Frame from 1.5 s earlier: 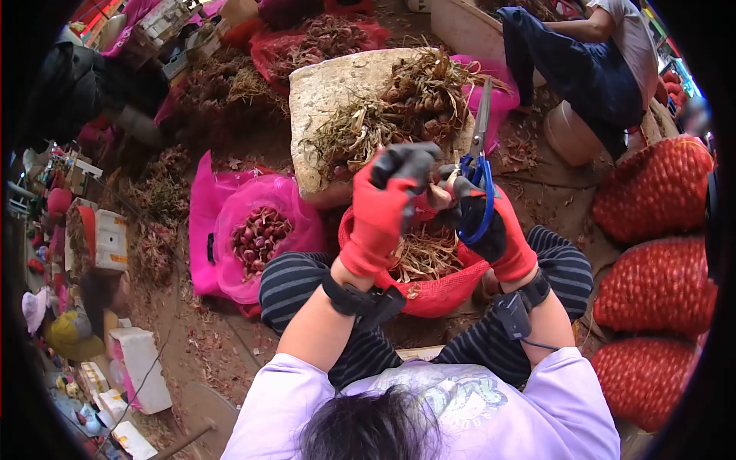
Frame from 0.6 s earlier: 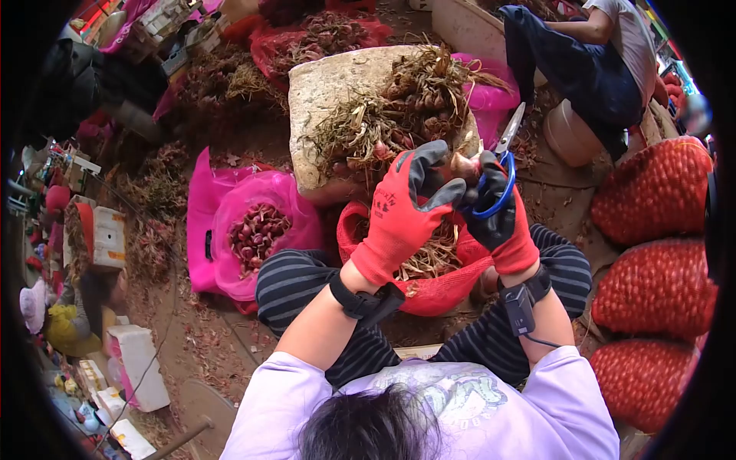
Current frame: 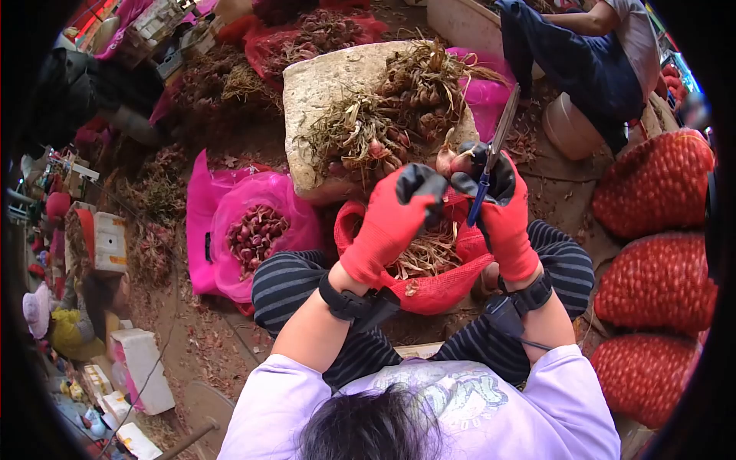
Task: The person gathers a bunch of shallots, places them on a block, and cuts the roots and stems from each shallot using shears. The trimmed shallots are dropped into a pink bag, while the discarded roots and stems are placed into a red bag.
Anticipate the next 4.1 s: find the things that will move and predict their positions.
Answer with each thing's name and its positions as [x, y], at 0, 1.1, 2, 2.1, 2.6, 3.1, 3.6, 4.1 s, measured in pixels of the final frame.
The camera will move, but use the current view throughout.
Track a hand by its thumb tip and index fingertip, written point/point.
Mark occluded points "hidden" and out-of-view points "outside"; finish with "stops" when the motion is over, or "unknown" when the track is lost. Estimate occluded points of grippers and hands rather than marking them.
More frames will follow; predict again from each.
blue-handled shears: [489, 164] [478, 155] [458, 180] [466, 177] [500, 163] [491, 161] [494, 156] [471, 170]
small shallot cluster with dry stem: [455, 162] [444, 160] [432, 188] [433, 190] [440, 174] [437, 170] [441, 173] [430, 176]
left hand: [429, 189]/[438, 184] [431, 179]/[434, 157] [428, 219]/[432, 181] [429, 219]/[434, 180] [434, 187]/[438, 173] [420, 171]/[437, 168] [431, 182]/[442, 171] [428, 184]/[434, 178]
right hand: [458, 180]/[467, 149] [479, 182]/[461, 170] [459, 199]/[464, 174] [459, 197]/[464, 173] [469, 183]/[474, 166] [465, 177]/[472, 160] [466, 180]/[473, 159] [462, 186]/[470, 169]

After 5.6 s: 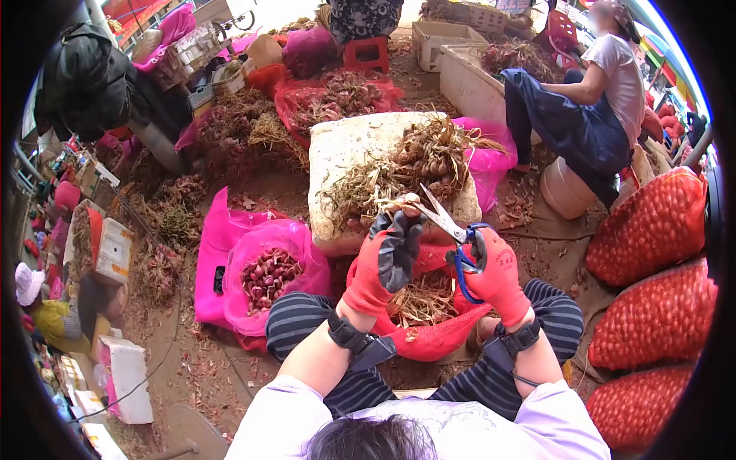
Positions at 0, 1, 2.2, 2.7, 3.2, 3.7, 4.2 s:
blue-handled shears: [459, 235] [466, 247] [496, 222] [489, 226] [481, 240] [488, 241] [477, 236]
small shallot cluster with dry stem: [406, 206] [442, 237] [439, 232] [446, 238] [444, 245] [442, 245] [433, 241]
left hand: [394, 227]/[398, 211] [437, 257]/[439, 240] [426, 239]/[435, 227] [433, 241]/[444, 226] [434, 254]/[449, 241] [435, 252]/[444, 231] [421, 249]/[432, 215]
right hand: [456, 258]/[471, 236] [462, 255]/[473, 234] [463, 234]/[469, 222] [466, 238]/[473, 228] [466, 251]/[471, 236] [467, 246]/[470, 234] [457, 249]/[459, 239]

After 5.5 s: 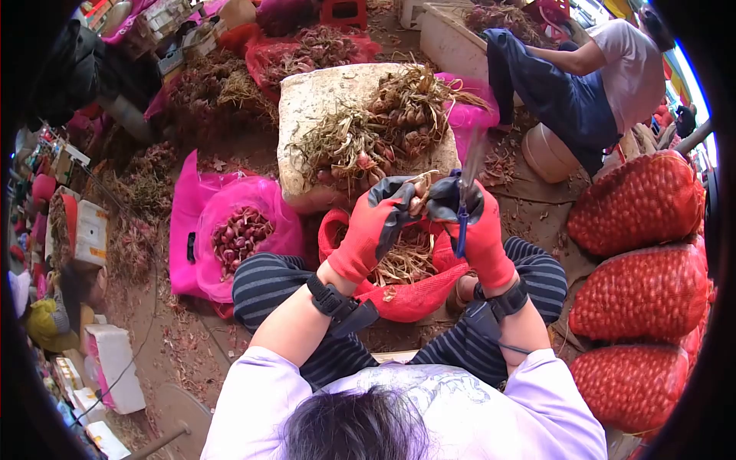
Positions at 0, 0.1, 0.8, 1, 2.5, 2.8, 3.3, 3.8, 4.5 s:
blue-handled shears: [463, 192] [463, 191] [447, 194] [455, 176] [455, 181] [457, 182] [474, 164] [456, 183] [466, 177]
small shallot cluster with dry stem: [419, 195] [418, 196] [419, 198] [406, 183] [426, 194] [436, 208] [414, 193] [420, 191] [427, 193]
left hand: [409, 193]/[418, 188] [408, 194]/[417, 188] [401, 200]/[410, 180] [397, 180]/[404, 172] [417, 202]/[418, 179] [420, 210]/[426, 193] [407, 194]/[416, 188] [413, 197]/[412, 190] [420, 212]/[415, 186]
right hand: [434, 210]/[438, 192] [436, 209]/[440, 193] [437, 206]/[445, 188] [437, 201]/[447, 186] [438, 207]/[439, 195] [444, 208]/[442, 199] [451, 194]/[449, 172] [433, 203]/[437, 183] [438, 199]/[437, 183]

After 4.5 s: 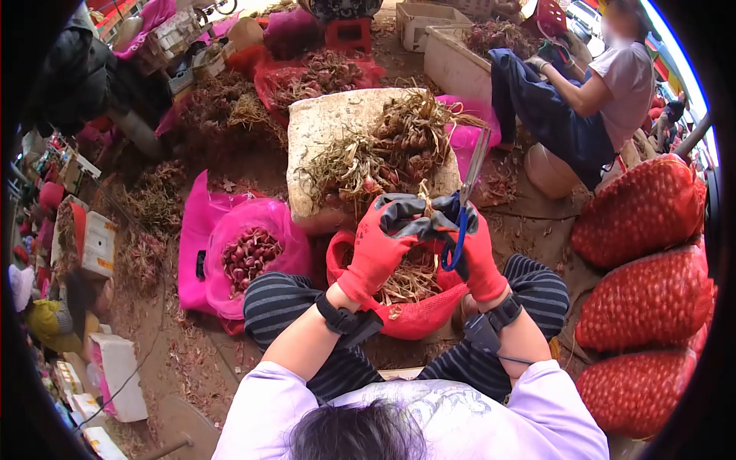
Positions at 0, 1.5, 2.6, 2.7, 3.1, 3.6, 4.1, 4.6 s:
blue-handled shears: [465, 198] [450, 225] [450, 215] [443, 216] [474, 190] [467, 193] [448, 198] [452, 206]
small shallot cluster with dry stem: [428, 214] [422, 229] [422, 237] [420, 238] [427, 218] stops
left hand: [421, 232]/[417, 208] [420, 229]/[422, 221] [416, 221]/[430, 223] [414, 224]/[425, 221] [415, 217]/[425, 200] [416, 218]/[422, 206] [411, 219]/[423, 217] [414, 223]/[417, 209]
right hand: [438, 219]/[438, 204] [438, 238]/[443, 213] [433, 228]/[436, 219] [430, 231]/[433, 221] [451, 214]/[454, 200] [444, 217]/[444, 213] [431, 224]/[438, 207] [437, 221]/[444, 204]

